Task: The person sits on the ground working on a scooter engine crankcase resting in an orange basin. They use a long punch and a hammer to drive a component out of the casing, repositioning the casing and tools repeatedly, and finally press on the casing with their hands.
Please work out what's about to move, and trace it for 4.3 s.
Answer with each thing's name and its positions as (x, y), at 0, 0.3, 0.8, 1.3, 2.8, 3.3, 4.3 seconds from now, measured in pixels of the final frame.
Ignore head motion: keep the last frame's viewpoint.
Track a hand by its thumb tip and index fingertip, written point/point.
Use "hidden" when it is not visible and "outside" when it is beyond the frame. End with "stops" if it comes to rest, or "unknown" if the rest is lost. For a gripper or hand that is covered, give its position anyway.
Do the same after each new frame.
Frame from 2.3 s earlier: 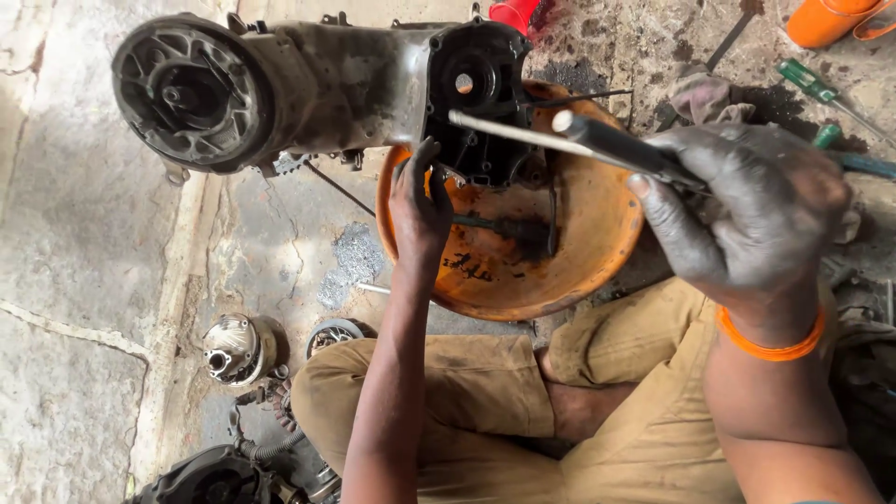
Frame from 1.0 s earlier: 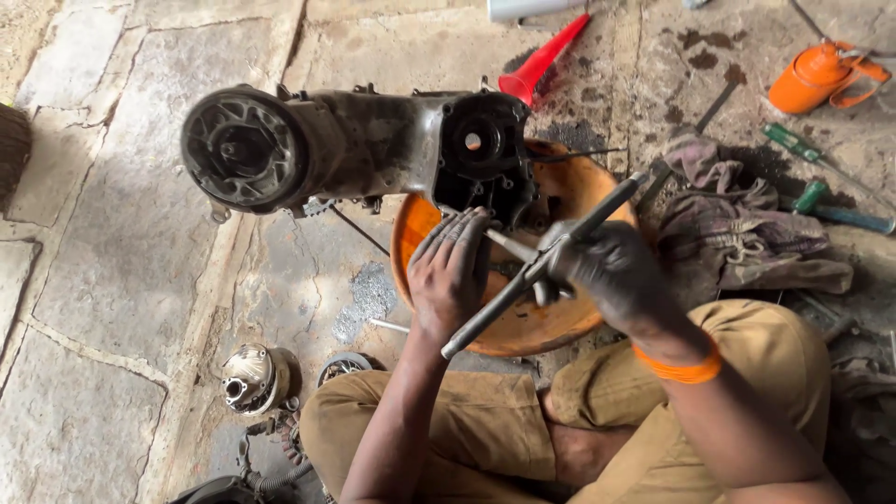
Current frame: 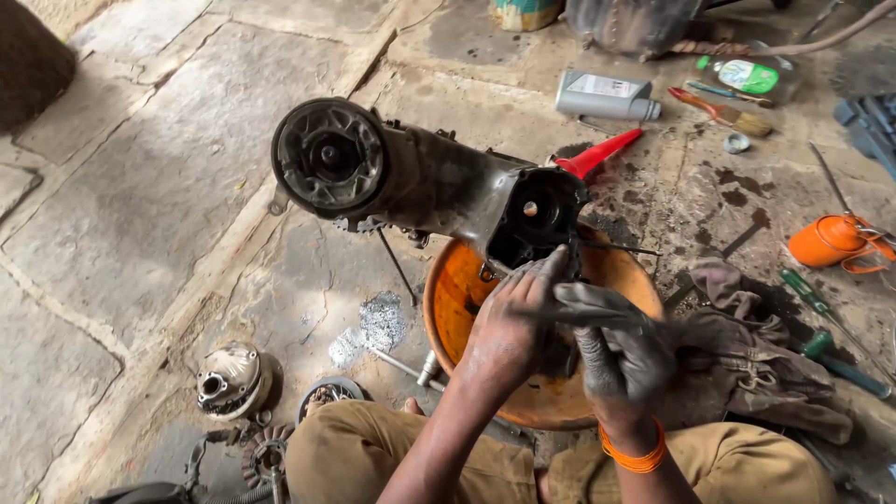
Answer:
metal T-handle socket wrench: (581, 314) (625, 330) (587, 344) (583, 318) (584, 319) (594, 324) (594, 331)
left hand: (560, 321)/(552, 248) (553, 315)/(562, 266) (563, 333)/(558, 268) (540, 311)/(540, 277) (544, 320)/(548, 270) (540, 315)/(544, 267) (542, 317)/(550, 263)
right hand: (567, 319)/(574, 299) (578, 311)/(594, 306) (551, 325)/(570, 302) (573, 319)/(584, 302) (551, 312)/(565, 293) (559, 312)/(569, 296) (582, 344)/(591, 285)

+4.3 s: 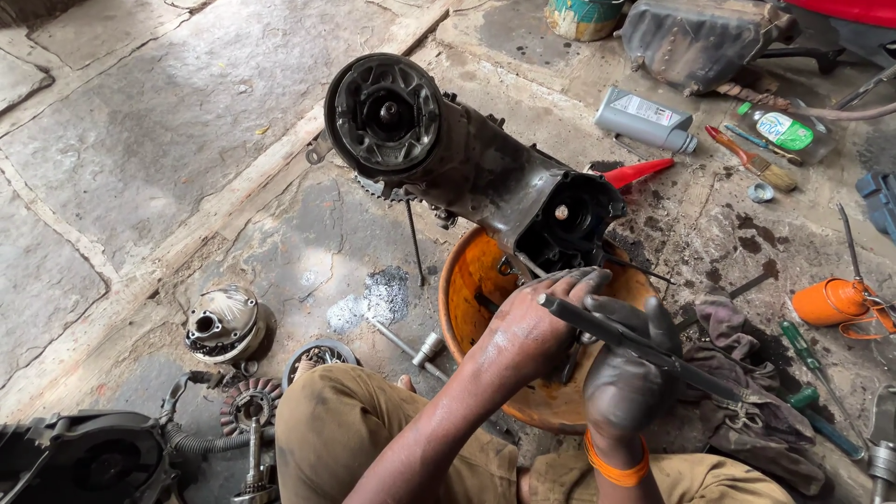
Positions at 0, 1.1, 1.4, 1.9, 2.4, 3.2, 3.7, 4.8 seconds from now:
metal T-handle socket wrench: (637, 343) (622, 330) (649, 357) (665, 372) (642, 337) (654, 319) stops
left hand: (578, 321)/(600, 269) (562, 298)/(584, 256) (586, 315)/(605, 265) (591, 324)/(605, 273) (576, 306)/(591, 255) (570, 297)/(580, 257) (571, 294)/(587, 248) (580, 294)/(587, 253)
right hand: (631, 352)/(649, 297) (653, 327)/(627, 305) (668, 371)/(655, 340) (703, 379)/(673, 352) (680, 346)/(665, 320) (617, 321)/(633, 291) (619, 313)/(630, 302) (620, 312)/(639, 297)

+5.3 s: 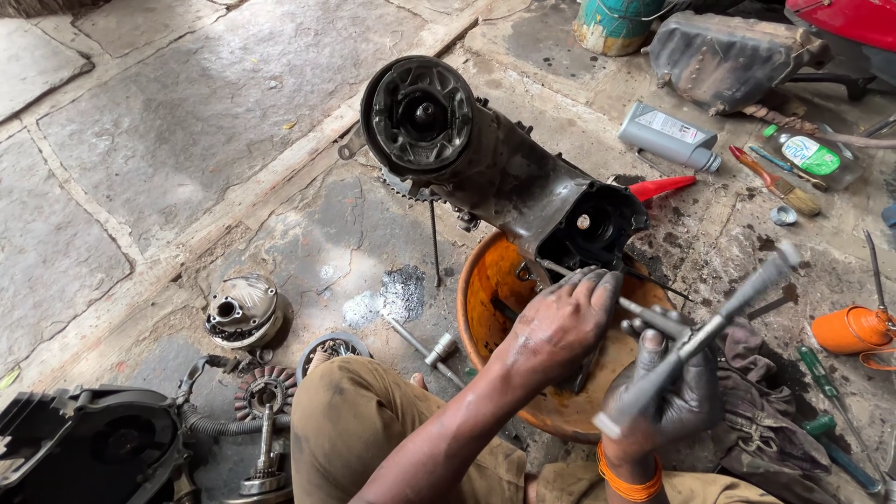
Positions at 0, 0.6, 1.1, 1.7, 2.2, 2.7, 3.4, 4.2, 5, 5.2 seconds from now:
metal T-handle socket wrench: (672, 329) (677, 330) (678, 335) (674, 340) (643, 346) (677, 366) (686, 360) (677, 374) (517, 327) (513, 310)
left hand: (598, 303)/(611, 263) (591, 306)/(599, 278) (597, 310)/(606, 281) (599, 314)/(610, 275) (598, 325)/(615, 280) (607, 331)/(613, 294) (616, 341)/(632, 283) (607, 331)/(612, 293) (550, 297)/(554, 281) (539, 276)/(535, 263)
right hand: (651, 327)/(667, 315) (665, 332)/(687, 315) (670, 332)/(690, 316) (660, 338)/(685, 320) (648, 356)/(668, 341) (658, 358)/(704, 343) (676, 365)/(702, 345) (666, 362)/(690, 349) (647, 313)/(656, 297) (575, 338)/(574, 324)

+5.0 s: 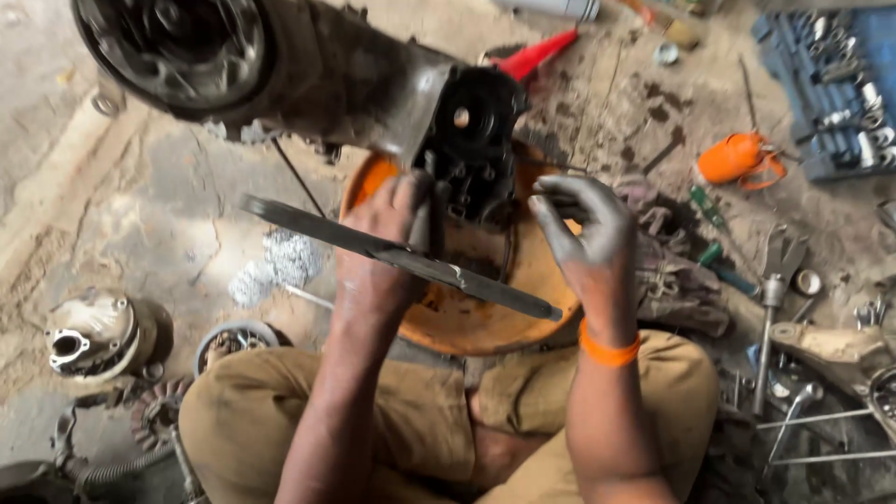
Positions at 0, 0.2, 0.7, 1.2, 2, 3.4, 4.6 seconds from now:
metal T-handle socket wrench: (406, 258) (396, 240) (438, 193) (456, 178) (473, 173) (481, 203) (489, 201)
left hand: (434, 213)/(434, 193) (413, 192)/(406, 177) (427, 206)/(404, 209) (432, 211)/(418, 199) (431, 214)/(423, 202) (450, 213)/(441, 200) (450, 213)/(448, 195)
right hand: (539, 201)/(546, 181) (480, 242)/(476, 228) (462, 231)/(454, 218) (492, 250)/(477, 240) (509, 259)/(500, 253) (533, 204)/(533, 196) (530, 203)/(533, 194)

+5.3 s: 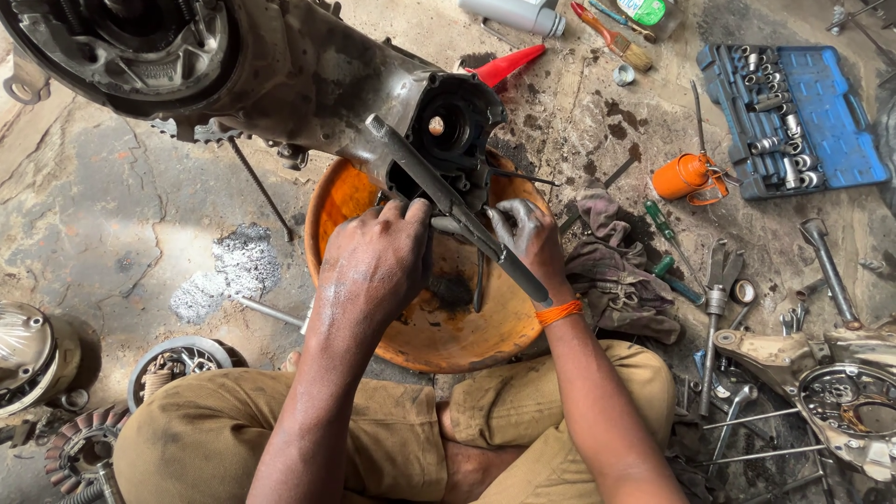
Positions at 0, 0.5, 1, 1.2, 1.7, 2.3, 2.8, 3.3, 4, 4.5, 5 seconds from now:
metal T-handle socket wrench: (459, 218) (459, 219) (479, 245) (491, 259) (462, 303) (471, 267) (511, 256) (541, 241) (488, 183) (455, 253) (454, 256)
small metal bolt: (490, 209) hidden hidden hidden (521, 213) (558, 199) hidden hidden hidden hidden hidden
left hand: (420, 234)/(412, 220) (420, 236)/(414, 222) (440, 247)/(435, 233) (466, 269)/(460, 248) (489, 270)/(501, 246) (502, 253)/(502, 238) (506, 259)/(504, 253) (494, 245)/(500, 238) (440, 225)/(441, 206) (433, 234)/(432, 219) (414, 230)/(409, 208)
right hand: (493, 213)/(501, 211) (487, 201)/(504, 224) (483, 206)/(498, 218) (482, 206)/(496, 218) (528, 222)/(527, 211) (562, 212)/(559, 200) (564, 221)/(562, 208) (582, 272)/(568, 242) (565, 245)/(563, 212) (541, 282)/(548, 250) (527, 290)/(527, 260)

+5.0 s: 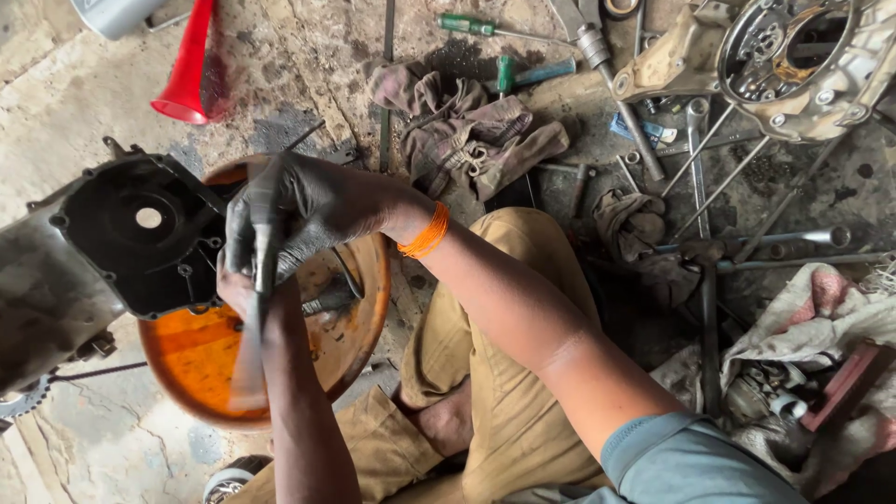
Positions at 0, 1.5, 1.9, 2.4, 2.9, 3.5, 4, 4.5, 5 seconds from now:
metal T-handle socket wrench: (263, 259) (262, 244) (251, 234) (266, 257) (272, 262) (305, 261) (311, 252) (299, 231) (280, 215)
left hand: (262, 238)/(245, 223) (263, 206)/(254, 207) (255, 229)/(237, 216) (267, 234)/(251, 198) (256, 229)/(273, 202) (273, 215)/(271, 200) (283, 215)/(276, 204) (300, 204)/(276, 191) (289, 192)/(275, 176)
right hand: (268, 280)/(236, 262) (263, 275)/(224, 257) (276, 273)/(229, 253) (286, 280)/(236, 256) (291, 283)/(244, 258) (305, 267)/(252, 239) (298, 265)/(257, 244) (299, 264)/(257, 241) (299, 256)/(253, 223)

